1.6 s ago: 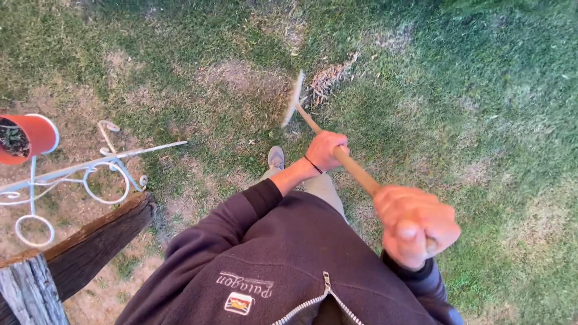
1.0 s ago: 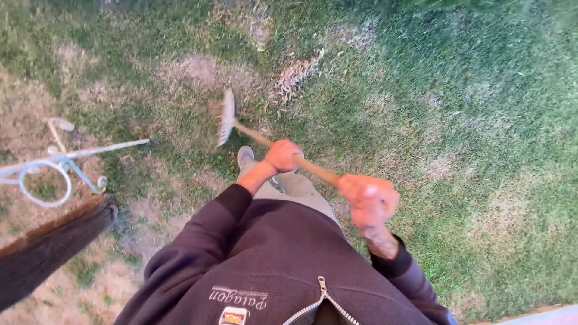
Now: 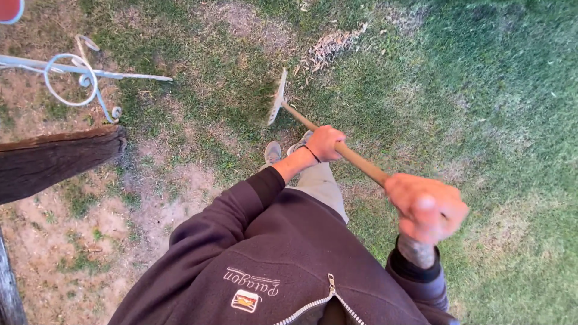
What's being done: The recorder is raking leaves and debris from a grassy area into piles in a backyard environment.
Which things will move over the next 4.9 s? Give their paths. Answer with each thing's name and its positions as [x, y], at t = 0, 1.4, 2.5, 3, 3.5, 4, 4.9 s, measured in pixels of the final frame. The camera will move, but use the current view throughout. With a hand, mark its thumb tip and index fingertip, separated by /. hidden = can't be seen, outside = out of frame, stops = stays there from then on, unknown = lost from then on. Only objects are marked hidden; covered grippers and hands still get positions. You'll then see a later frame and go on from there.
wooden-handled garden rake: [344, 150] [345, 99] [454, 69] [444, 45] [509, 45] [471, 27] outside
left hand: [342, 150]/[338, 147] [330, 108]/[323, 109] [420, 92]/[412, 91] [404, 66]/[400, 63] [454, 75]/[452, 72] [427, 65]/[420, 62] outside
right hand: [424, 197]/[418, 225] [426, 103]/[424, 129] outside/[576, 98] [568, 38]/[542, 64] outside outside outside

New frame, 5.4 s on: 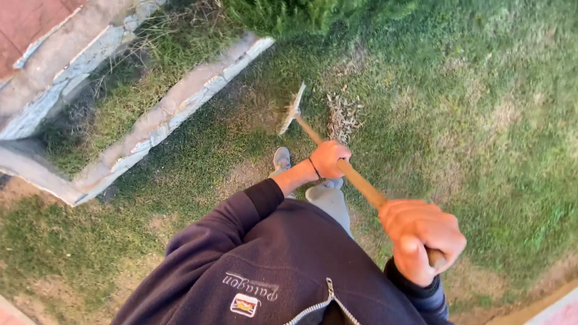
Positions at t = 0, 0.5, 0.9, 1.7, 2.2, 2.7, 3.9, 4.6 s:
wooden-handled garden rake: [346, 168] [313, 156] [360, 178] [458, 207] [400, 172] [453, 177] [479, 149] outside
left hand: [346, 165]/[340, 163] [309, 155]/[303, 152] [350, 169]/[341, 172] [436, 196]/[422, 198] [371, 155]/[365, 162] [411, 168]/[406, 165] [430, 158]/[425, 150] [571, 100]/[570, 95]
right hand: [402, 249]/[402, 254] [364, 186]/[365, 213] [458, 280]/[457, 288] outside [497, 214]/[483, 235] outside outside outside

